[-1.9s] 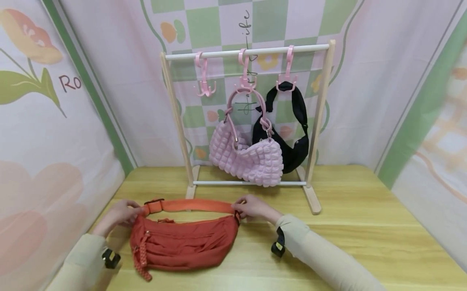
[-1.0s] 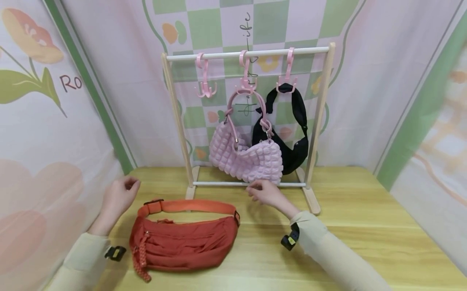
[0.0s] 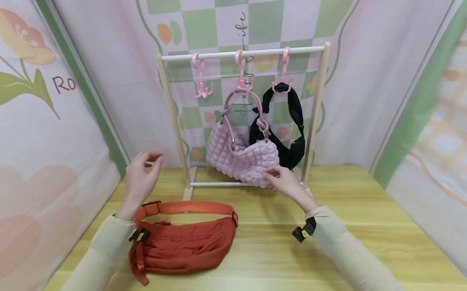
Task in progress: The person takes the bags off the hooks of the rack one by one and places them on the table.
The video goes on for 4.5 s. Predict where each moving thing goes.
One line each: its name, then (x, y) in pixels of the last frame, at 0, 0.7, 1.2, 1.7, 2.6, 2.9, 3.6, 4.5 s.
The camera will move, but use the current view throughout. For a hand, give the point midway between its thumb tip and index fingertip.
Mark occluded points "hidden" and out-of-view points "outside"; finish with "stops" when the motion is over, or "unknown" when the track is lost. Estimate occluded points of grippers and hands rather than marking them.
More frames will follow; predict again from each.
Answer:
left hand: (171, 156) (182, 142) (187, 128) (198, 115) (213, 99) (220, 94) (231, 77) (242, 65)
right hand: (273, 174) (282, 164) (286, 155) (286, 146) (282, 132) (281, 128) (278, 120) (276, 112)

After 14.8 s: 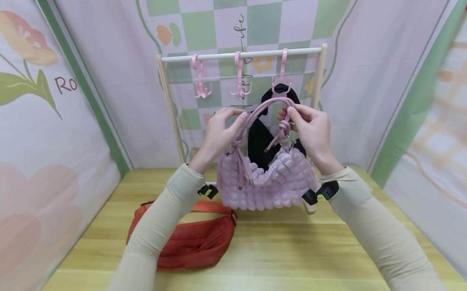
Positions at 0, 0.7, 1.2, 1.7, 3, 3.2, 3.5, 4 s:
pink quilted handbag: (266, 184) (270, 188) (272, 191) (270, 191) (271, 200) (271, 201) (272, 204) (275, 205)
left hand: (256, 113) (264, 134) (264, 139) (262, 139) (256, 141) (254, 141) (251, 142) (247, 144)
right hand: (295, 108) (301, 112) (307, 114) (309, 119) (310, 132) (309, 136) (307, 142) (310, 148)

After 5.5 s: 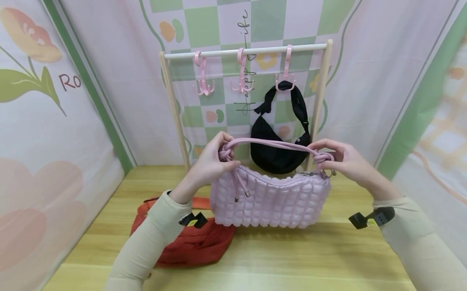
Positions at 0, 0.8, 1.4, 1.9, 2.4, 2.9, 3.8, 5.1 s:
pink quilted handbag: (269, 200) (267, 200) (270, 198) (272, 202) (278, 208) (282, 216) (283, 226) (282, 231)
left hand: (247, 154) (245, 156) (246, 156) (248, 156) (249, 157) (251, 163) (251, 171) (252, 178)
right hand: (322, 157) (324, 161) (328, 160) (331, 162) (335, 163) (336, 169) (332, 175) (325, 181)

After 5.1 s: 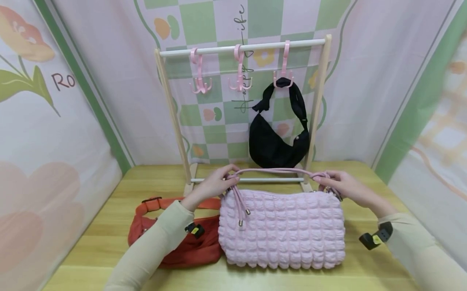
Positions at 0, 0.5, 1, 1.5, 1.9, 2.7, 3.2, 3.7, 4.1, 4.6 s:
pink quilted handbag: (282, 230) (282, 234) (282, 237) (283, 241) stops
left hand: (251, 177) (250, 180) (250, 184) (251, 188) (250, 190) (250, 191) (252, 193) stops
right hand: (325, 179) (323, 181) (322, 186) (321, 190) (320, 191) (319, 193) (317, 196) stops

